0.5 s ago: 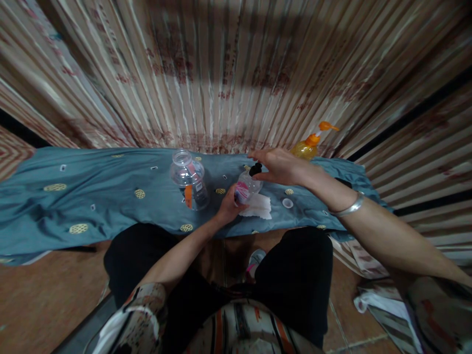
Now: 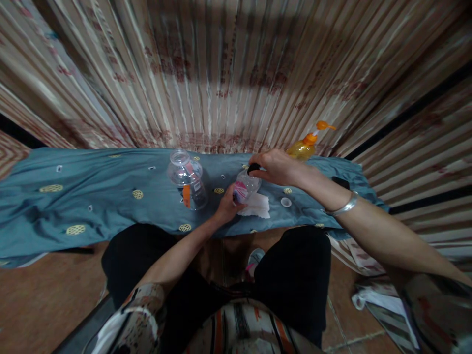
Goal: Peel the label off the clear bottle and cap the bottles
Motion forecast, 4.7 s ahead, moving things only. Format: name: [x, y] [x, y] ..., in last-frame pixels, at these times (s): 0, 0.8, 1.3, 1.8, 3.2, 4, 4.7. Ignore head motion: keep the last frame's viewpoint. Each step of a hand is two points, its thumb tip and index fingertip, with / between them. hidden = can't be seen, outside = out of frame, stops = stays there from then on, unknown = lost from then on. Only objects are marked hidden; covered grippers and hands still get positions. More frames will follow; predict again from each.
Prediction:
clear bottle with pink label and black cap: [245, 186] [244, 186] [244, 185] [243, 188] [258, 196] stops
white tissue: [255, 206] [255, 206] [253, 207] [268, 189] [270, 189] [270, 184] [270, 189]
left hand: [244, 196]/[242, 187] [244, 195]/[241, 185] [248, 205]/[240, 185] [245, 201]/[240, 187] [251, 210]/[249, 198] stops
right hand: [251, 173]/[251, 169] [262, 198]/[262, 190] [260, 206]/[260, 209] [266, 192]/[261, 190] [260, 186]/[263, 179] [256, 179]/[263, 179] [252, 187]/[266, 178]

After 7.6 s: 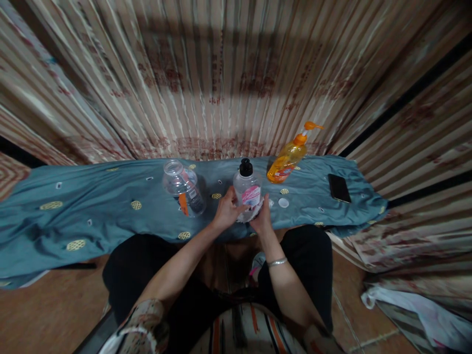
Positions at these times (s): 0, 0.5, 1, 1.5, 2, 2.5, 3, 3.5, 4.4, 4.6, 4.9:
clear bottle with pink label and black cap: [247, 192] [237, 187] [240, 186] [257, 182] [283, 176] [292, 175] [291, 177] [286, 182] stops
white tissue: [257, 209] [240, 219] stops
white bottle cap: [283, 203] [283, 203] [283, 203] [283, 203] hidden hidden hidden [283, 203] [246, 197] [221, 186] [205, 185]
left hand: [251, 204]/[243, 190] [239, 200]/[233, 185] [239, 201]/[233, 186] [252, 192]/[248, 185] [278, 190]/[273, 182] unknown
right hand: [265, 191]/[249, 193] [237, 205]/[237, 207] [232, 208]/[247, 187] [247, 200]/[258, 184] [266, 188]/[281, 182] [275, 187]/[291, 183] [271, 189]/[297, 183] [273, 199]/[290, 191] [241, 200]/[244, 188] [219, 193]/[218, 176] [209, 192]/[203, 167]

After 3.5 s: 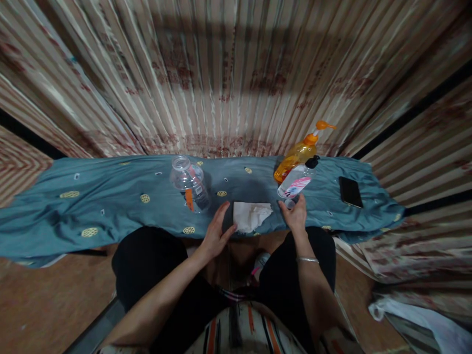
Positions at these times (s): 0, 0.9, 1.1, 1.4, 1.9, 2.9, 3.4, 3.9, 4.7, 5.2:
white tissue: [251, 216] [251, 216] [251, 216] [251, 216] [251, 216] [251, 216] [252, 214] [217, 185] [230, 195] [222, 219]
large clear bottle with orange label: [190, 184] [191, 183] [193, 185] [195, 189] [201, 199] [214, 190] [212, 189] [210, 188] [212, 203] [203, 195]
white bottle cap: [290, 205] [252, 196] [228, 183] [213, 180] [217, 193] [230, 180] [219, 171] [211, 165] [199, 165] [191, 158]
left hand: [234, 225]/[230, 203] [208, 196]/[165, 173] unknown
right hand: [280, 200]/[298, 192] [246, 199]/[251, 186] [225, 190]/[225, 173] [216, 188]/[211, 164] [224, 200]/[212, 190] [229, 181]/[234, 174] [239, 218]/[242, 209] [220, 186]/[222, 170] [217, 184]/[213, 184] [219, 203]/[214, 204]

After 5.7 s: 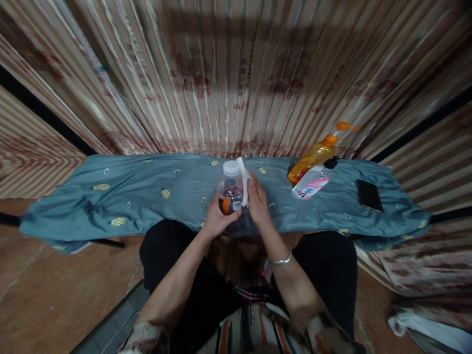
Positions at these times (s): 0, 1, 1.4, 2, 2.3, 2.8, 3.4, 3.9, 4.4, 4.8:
white tissue: [243, 181] [255, 181] [241, 199] [249, 193] [252, 192] [220, 203] [246, 200] [273, 195] [233, 203] [229, 179]
large clear bottle with orange label: [233, 199] [244, 207] [229, 204] [234, 208] [203, 184] [194, 175] [200, 175] [199, 175] [195, 174] [195, 174]
white bottle cap: [232, 168] [243, 172] [219, 161] [226, 159] [180, 149] [178, 149] [190, 152] [191, 153] [184, 153] [183, 152]
left hand: [240, 210]/[225, 184] [250, 222]/[234, 187] [228, 200]/[223, 189] [231, 204]/[235, 204] [209, 187]/[202, 181] [206, 178]/[188, 168] [215, 182]/[197, 168] [213, 183]/[194, 169] [210, 182]/[192, 171] [209, 181]/[192, 170]
right hand: [248, 180]/[240, 179] [254, 177]/[243, 180] [240, 198]/[234, 190] unknown

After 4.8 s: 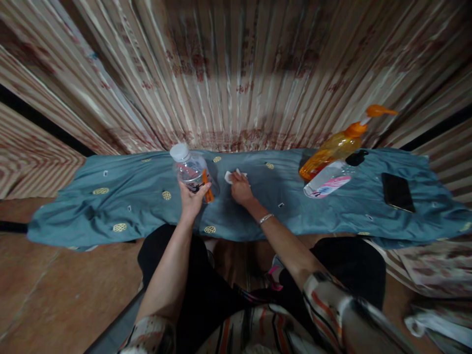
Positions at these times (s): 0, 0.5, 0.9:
white tissue: [232, 177] [277, 184] [228, 205]
right hand: [236, 185]/[229, 178] [279, 193]/[273, 184] [234, 210]/[223, 199]

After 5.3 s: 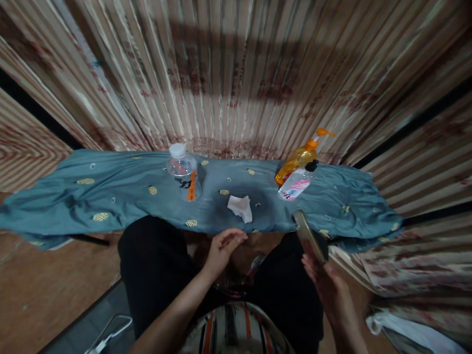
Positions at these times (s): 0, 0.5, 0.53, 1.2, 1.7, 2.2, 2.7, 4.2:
black smartphone: hidden [224, 237] [222, 238] [235, 248] [238, 249] [238, 248] [238, 250] [237, 244]
left hand: [242, 237]/[241, 233] [214, 234]/[228, 228] [211, 234]/[227, 230] [219, 238]/[241, 238] stops

